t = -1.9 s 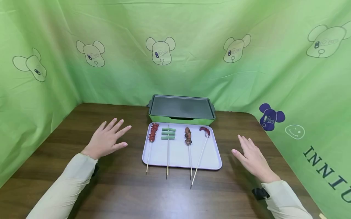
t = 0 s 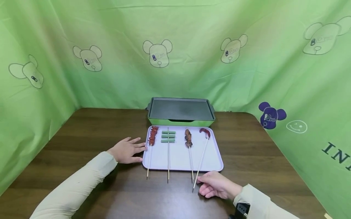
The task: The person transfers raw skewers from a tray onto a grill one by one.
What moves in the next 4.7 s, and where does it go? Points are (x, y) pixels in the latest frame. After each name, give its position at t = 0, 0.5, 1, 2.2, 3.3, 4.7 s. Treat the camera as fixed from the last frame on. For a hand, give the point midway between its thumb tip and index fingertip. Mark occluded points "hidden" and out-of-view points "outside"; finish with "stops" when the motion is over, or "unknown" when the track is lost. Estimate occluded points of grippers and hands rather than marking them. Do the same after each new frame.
octopus tentacle skewer: (203, 156) (203, 155) (204, 152) (206, 150) (204, 134) (202, 113)
right hand: (206, 181) (203, 176) (203, 173) (208, 171) (207, 156) (205, 132)

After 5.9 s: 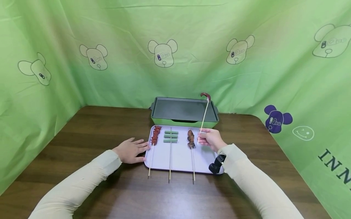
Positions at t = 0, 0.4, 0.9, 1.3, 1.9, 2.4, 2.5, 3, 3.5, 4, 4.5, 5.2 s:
right hand: (208, 132) (207, 133) (209, 131) (209, 131) (209, 131) (210, 135) (210, 137) (208, 146) (206, 151) (204, 170) stops

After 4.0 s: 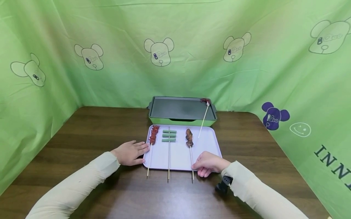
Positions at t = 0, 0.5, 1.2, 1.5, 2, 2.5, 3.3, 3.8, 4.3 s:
brown meat skewer: (191, 153) (191, 152) (190, 153) (191, 151) (191, 149) (191, 141) (191, 117) (188, 110) (191, 110)
right hand: (203, 169) (202, 170) (202, 169) (202, 169) (201, 169) (202, 161) (200, 135) (196, 124) (197, 123)

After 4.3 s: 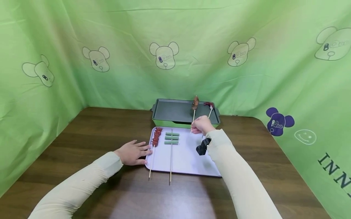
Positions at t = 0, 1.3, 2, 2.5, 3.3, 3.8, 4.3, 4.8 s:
right hand: (200, 126) (206, 128) (190, 147) (182, 182) (175, 180) (181, 174) (181, 172) (182, 170)

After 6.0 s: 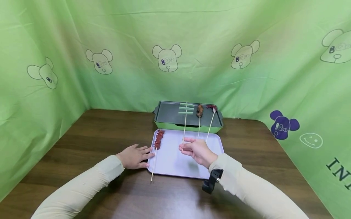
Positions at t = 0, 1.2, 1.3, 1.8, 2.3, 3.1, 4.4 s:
green vegetable skewer: (185, 122) (186, 114) (186, 115) (184, 119) stops
right hand: (191, 142) (192, 129) (192, 128) (191, 132) (190, 132) (181, 158) (159, 177)

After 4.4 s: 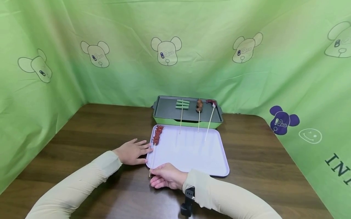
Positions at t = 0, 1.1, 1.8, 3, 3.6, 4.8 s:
red meat skewer: (155, 148) (158, 148) (160, 148) (162, 150) (164, 137) (167, 111)
right hand: (158, 174) (163, 168) (167, 168) (172, 171) (173, 161) (174, 128)

